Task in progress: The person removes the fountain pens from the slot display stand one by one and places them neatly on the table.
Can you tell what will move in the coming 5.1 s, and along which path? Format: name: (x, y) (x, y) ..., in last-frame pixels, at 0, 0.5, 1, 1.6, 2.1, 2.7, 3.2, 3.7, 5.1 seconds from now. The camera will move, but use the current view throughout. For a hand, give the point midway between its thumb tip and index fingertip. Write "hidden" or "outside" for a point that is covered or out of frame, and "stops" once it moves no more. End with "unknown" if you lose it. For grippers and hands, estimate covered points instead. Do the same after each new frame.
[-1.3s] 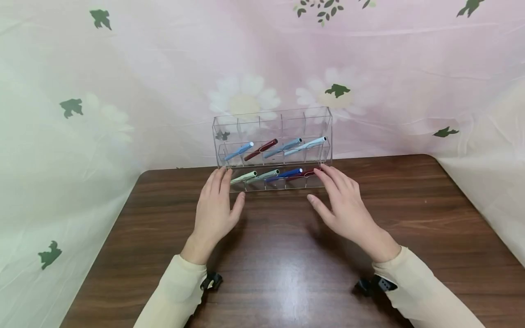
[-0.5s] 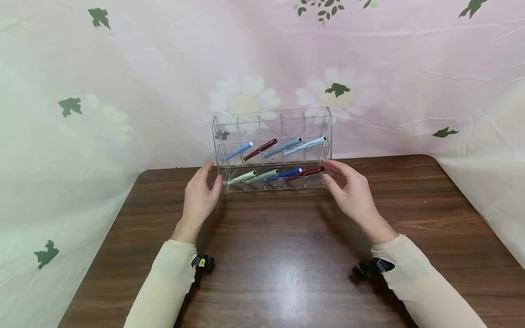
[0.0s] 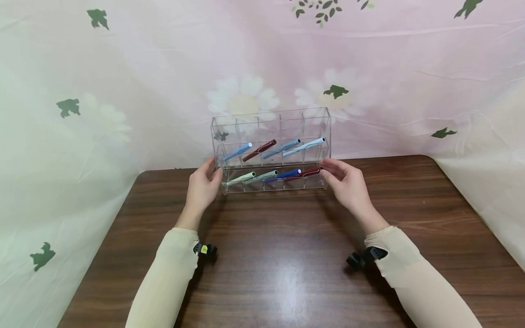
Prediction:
dark red fountain pen: (303, 175) (303, 175) (304, 174) (312, 168) (323, 165) (336, 179) (341, 195) (340, 204) (335, 216)
right hand: (326, 166) (323, 168) (323, 167) (331, 158) (340, 147) (343, 154) (346, 167) (341, 177) (336, 192)

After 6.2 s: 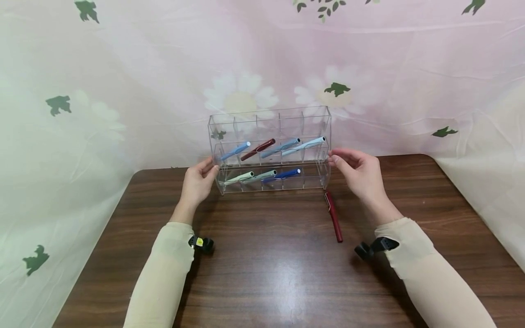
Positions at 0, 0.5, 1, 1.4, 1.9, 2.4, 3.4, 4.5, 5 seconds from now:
pale blue fountain pen: (304, 145) (304, 145) (304, 146) (305, 146) (308, 144) (310, 142) (319, 133) (328, 151) (333, 160)
right hand: (336, 154) (334, 142) (325, 138) (326, 138) (329, 137) (331, 134) (340, 123) (347, 129) (350, 136)

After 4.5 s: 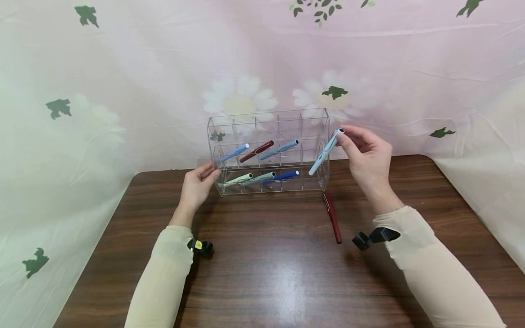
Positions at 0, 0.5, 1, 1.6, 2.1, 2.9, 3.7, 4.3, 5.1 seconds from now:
pale blue fountain pen: (326, 152) (330, 161) (336, 175) (340, 193) (344, 210) (345, 218) stops
right hand: (345, 130) (347, 138) (349, 148) (349, 165) (345, 182) (344, 194) (344, 193) (343, 182) (333, 179)

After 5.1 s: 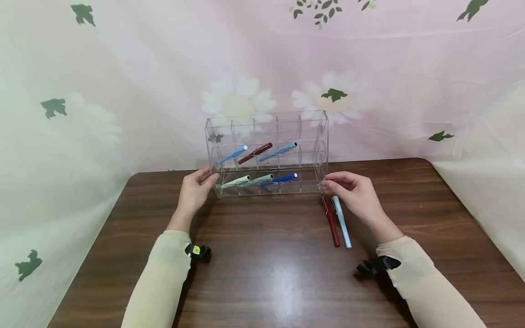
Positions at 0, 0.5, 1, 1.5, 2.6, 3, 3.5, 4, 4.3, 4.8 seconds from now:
dark blue fountain pen: (279, 179) (279, 179) (279, 179) (279, 179) (280, 180) (281, 179) (284, 177) (289, 174) (295, 170) (314, 184)
right hand: (332, 182) (322, 180) (314, 175) (304, 175) (297, 176) (299, 174) (302, 172) (308, 166) (317, 160) (327, 160)

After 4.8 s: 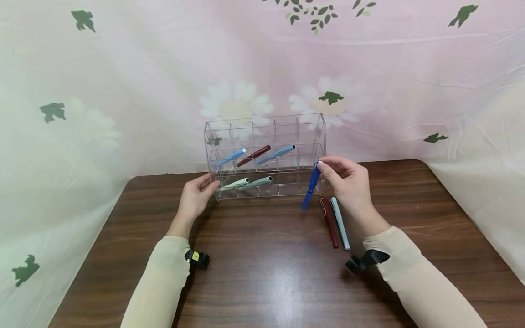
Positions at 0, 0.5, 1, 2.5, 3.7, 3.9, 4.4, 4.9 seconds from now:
dark blue fountain pen: (312, 186) (330, 199) (345, 211) (351, 224) stops
right hand: (324, 162) (336, 168) (344, 181) (348, 198) (330, 167) (327, 165) (321, 157) (314, 153)

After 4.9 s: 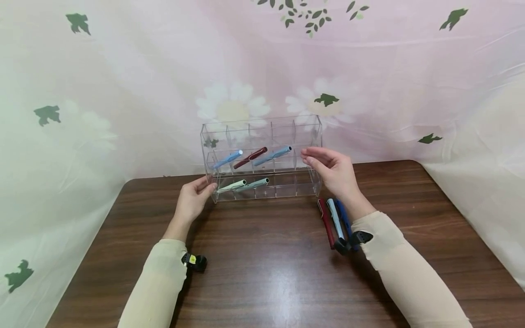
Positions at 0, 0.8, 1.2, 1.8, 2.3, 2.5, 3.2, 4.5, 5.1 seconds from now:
gray-blue fountain pen: (272, 156) (272, 156) (272, 155) (272, 155) (275, 153) (278, 151) (288, 142) (309, 161) (319, 170)
right hand: (310, 154) (293, 148) (288, 148) (287, 148) (289, 144) (292, 141) (305, 130) (322, 139) (334, 147)

